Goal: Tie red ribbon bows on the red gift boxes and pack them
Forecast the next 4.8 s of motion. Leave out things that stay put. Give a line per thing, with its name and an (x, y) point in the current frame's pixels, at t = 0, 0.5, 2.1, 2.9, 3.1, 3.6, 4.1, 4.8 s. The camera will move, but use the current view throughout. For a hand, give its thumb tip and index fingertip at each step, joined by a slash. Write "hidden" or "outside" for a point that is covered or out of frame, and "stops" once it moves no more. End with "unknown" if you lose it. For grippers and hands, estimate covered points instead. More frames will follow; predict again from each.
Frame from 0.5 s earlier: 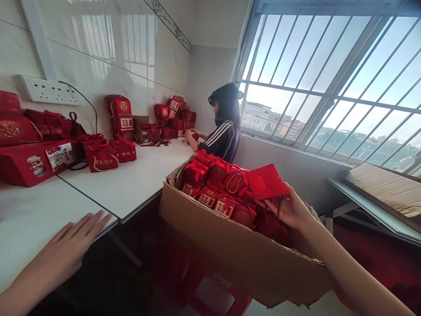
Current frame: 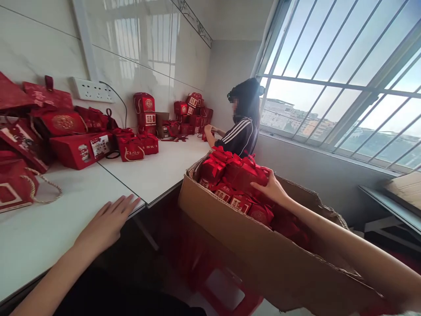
red gift box: (249, 178) (241, 170) hidden hidden hidden hidden hidden hidden
left hand: (105, 221)/(137, 201) (101, 229)/(138, 203) (67, 262)/(76, 244) unknown
right hand: (251, 183)/(260, 170) (248, 170)/(239, 173) unknown

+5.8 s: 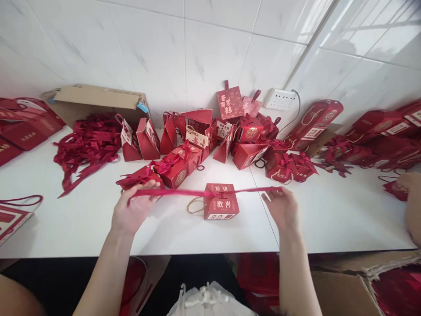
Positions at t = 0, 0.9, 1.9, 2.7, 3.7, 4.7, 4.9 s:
red gift box with rope handles: (220, 202) (220, 205) (215, 208) (215, 208) (215, 210) (217, 217) (218, 218)
red satin ribbon: (218, 193) (221, 200) (212, 200) (215, 201) (213, 190) (221, 157) (221, 157)
left hand: (139, 184)/(143, 187) (221, 208)/(214, 202) (211, 194)/(211, 199) (213, 199)/(214, 201) (192, 174)/(191, 176) (218, 153)/(210, 160) (215, 147)/(208, 158)
right hand: (280, 185)/(281, 194) (226, 189)/(218, 188) (220, 196)/(216, 198) (220, 197)/(222, 201) (233, 191)/(233, 194) (238, 160)/(236, 146) (241, 163)/(236, 158)

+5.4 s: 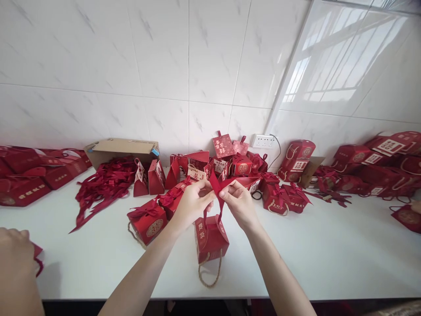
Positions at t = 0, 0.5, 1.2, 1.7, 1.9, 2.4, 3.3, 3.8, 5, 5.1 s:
red satin ribbon: (215, 189) (212, 190) (214, 195) (218, 202) (218, 200) (214, 208) (213, 231) stops
left hand: (222, 192)/(217, 194) (216, 184)/(213, 198) (217, 191)/(214, 202) (219, 198)/(220, 201) (218, 197)/(219, 200) (183, 208)/(182, 216) (199, 230)/(197, 241) (202, 236)/(195, 243) (181, 237)/(174, 247) (201, 233)/(193, 245)
right hand: (219, 191)/(223, 191) (220, 193)/(219, 198) (221, 200)/(222, 197) (226, 200)/(222, 197) (226, 205)/(220, 197) (248, 195)/(256, 190) (227, 223)/(227, 232) (225, 233)/(228, 236) (228, 226)/(235, 239) (228, 226)/(233, 240)

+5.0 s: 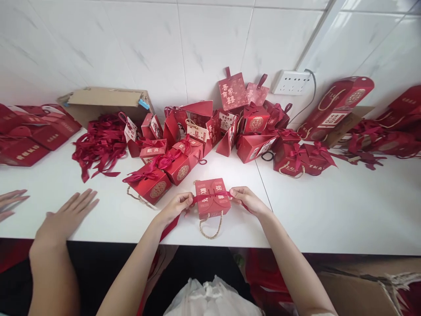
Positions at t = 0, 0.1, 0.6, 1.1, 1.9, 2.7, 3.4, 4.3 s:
left hand: (176, 201)/(170, 209) (199, 197)/(191, 206) (199, 189)/(193, 199) (196, 193)/(198, 196) (211, 186)/(207, 189) (209, 185)/(209, 185) (191, 202)/(197, 198) (207, 191)/(210, 192)
right hand: (229, 190)/(236, 201) (229, 190)/(233, 202) (226, 186)/(220, 194) (213, 191)/(206, 189) (215, 192)/(212, 187) (216, 193)/(210, 184) (210, 190)/(212, 191) (208, 192)/(205, 197)

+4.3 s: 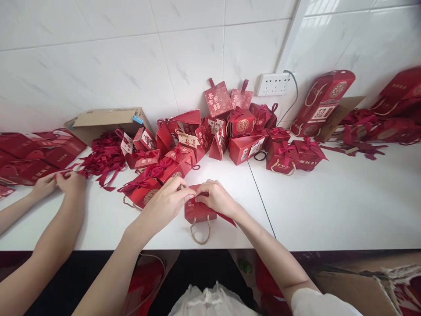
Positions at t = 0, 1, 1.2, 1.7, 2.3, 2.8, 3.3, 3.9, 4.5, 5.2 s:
red satin ribbon: (199, 196) (197, 197) (198, 196) (200, 199) (200, 199) (202, 204) stops
left hand: (190, 194)/(195, 196) (198, 199)/(197, 199) (197, 198)/(197, 201) (196, 193)/(199, 203) (189, 194)/(192, 202) (190, 210)/(192, 209) (191, 213)/(193, 213) (190, 205)/(190, 210) (186, 205)/(185, 211) (198, 185)/(194, 186)
right hand: (196, 196)/(192, 201) (201, 196)/(203, 196) (200, 196)/(204, 196) (205, 196)/(201, 201) (210, 199)/(207, 204) (219, 205)/(214, 209) (212, 206)/(218, 209) (210, 202)/(217, 211) (215, 199)/(222, 208) (201, 181)/(207, 184)

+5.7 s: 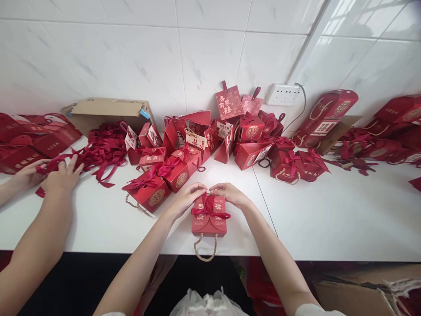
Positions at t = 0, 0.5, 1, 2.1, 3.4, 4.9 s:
red gift box with rope handles: (209, 216) (209, 222) (214, 223) (218, 222) (223, 223) (222, 223)
red satin ribbon: (209, 210) (209, 217) (215, 219) (214, 216) (222, 213) (223, 216)
left hand: (206, 190)/(207, 192) (195, 202)/(204, 202) (181, 211)/(182, 218) (209, 217)/(209, 218) (220, 208)/(215, 211) (223, 214)/(220, 215)
right hand: (209, 192)/(209, 192) (216, 243)/(220, 221) (249, 215)/(248, 209) (218, 239)/(214, 237) (228, 231)/(230, 241) (219, 226)/(220, 224)

